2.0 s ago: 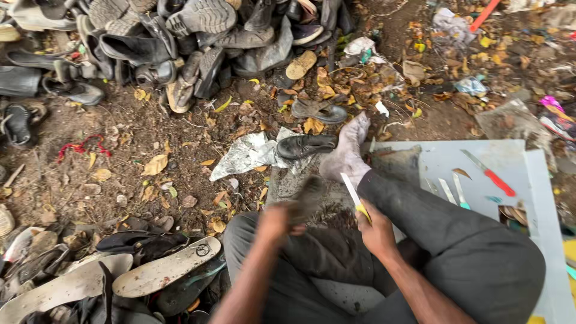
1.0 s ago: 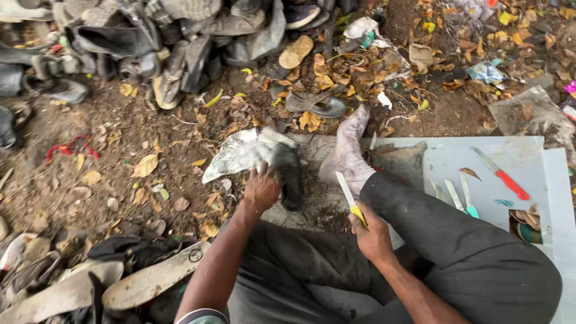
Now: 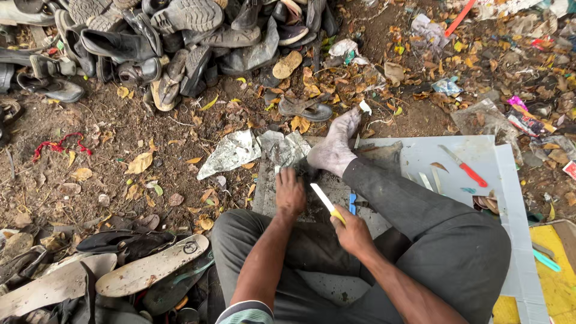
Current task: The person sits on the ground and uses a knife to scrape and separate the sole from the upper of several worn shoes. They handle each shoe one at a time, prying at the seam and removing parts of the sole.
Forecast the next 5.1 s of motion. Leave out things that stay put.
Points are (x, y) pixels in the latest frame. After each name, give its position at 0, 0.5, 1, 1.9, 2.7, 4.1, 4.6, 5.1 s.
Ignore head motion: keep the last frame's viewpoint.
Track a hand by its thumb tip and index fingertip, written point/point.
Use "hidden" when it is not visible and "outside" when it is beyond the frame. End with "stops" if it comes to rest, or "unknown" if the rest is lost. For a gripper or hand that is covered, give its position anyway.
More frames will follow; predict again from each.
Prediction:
yellow-handled knife: (331, 209) (329, 201) (337, 209) (318, 193) (311, 194) (329, 217) (334, 212) (343, 205)
worn black shoe: (302, 174) (308, 170) (307, 176) (306, 174) (305, 176) (329, 179) (335, 184) (345, 182)
left hand: (298, 190)/(295, 179) (294, 188)/(290, 182) (294, 187)/(293, 177) (297, 188)/(297, 186) (300, 184)/(298, 182) (330, 182)/(330, 180) (333, 180)/(334, 178) (341, 174)/(343, 174)
right hand: (332, 217)/(335, 204) (330, 213)/(334, 197) (338, 215)/(340, 203) (327, 206)/(324, 197) (312, 198)/(314, 199) (331, 224)/(328, 224) (330, 220)/(327, 215) (337, 208)/(335, 208)

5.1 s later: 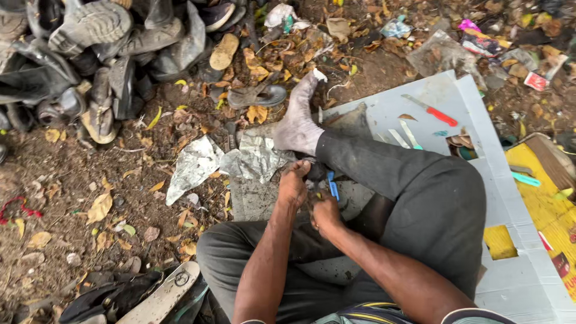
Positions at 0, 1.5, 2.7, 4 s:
yellow-handled knife: (317, 195) (298, 188) (288, 201) (297, 196)
worn black shoe: (312, 172) (258, 189) (263, 184) (272, 167)
left hand: (307, 165)/(308, 164) (283, 169)/(281, 169) (271, 162)/(270, 167) (286, 179)/(271, 171)
right hand: (312, 200)/(310, 201) (298, 196)/(301, 193) (296, 200)/(293, 199) (298, 201)/(298, 199)

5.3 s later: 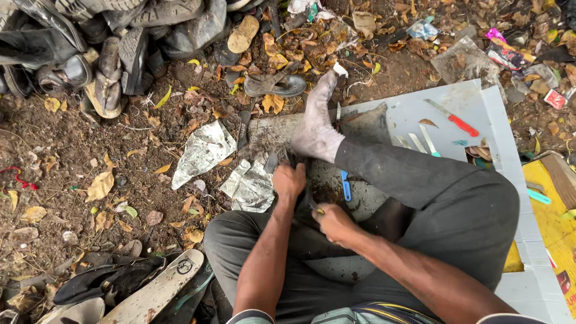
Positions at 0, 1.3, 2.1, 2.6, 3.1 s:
yellow-handled knife: (316, 208) (326, 219) (326, 216) (298, 178) (309, 188)
worn black shoe: (295, 176) (321, 181) (297, 188) (287, 183) (290, 186)
left hand: (302, 164)/(293, 168) (302, 163)/(305, 162) (290, 185)/(283, 186) (294, 191)/(277, 190) (294, 196)/(280, 194)
right hand: (314, 212)/(313, 216) (322, 227)/(323, 226) (331, 220)/(330, 208) (310, 188)/(302, 179) (318, 201)/(317, 199)

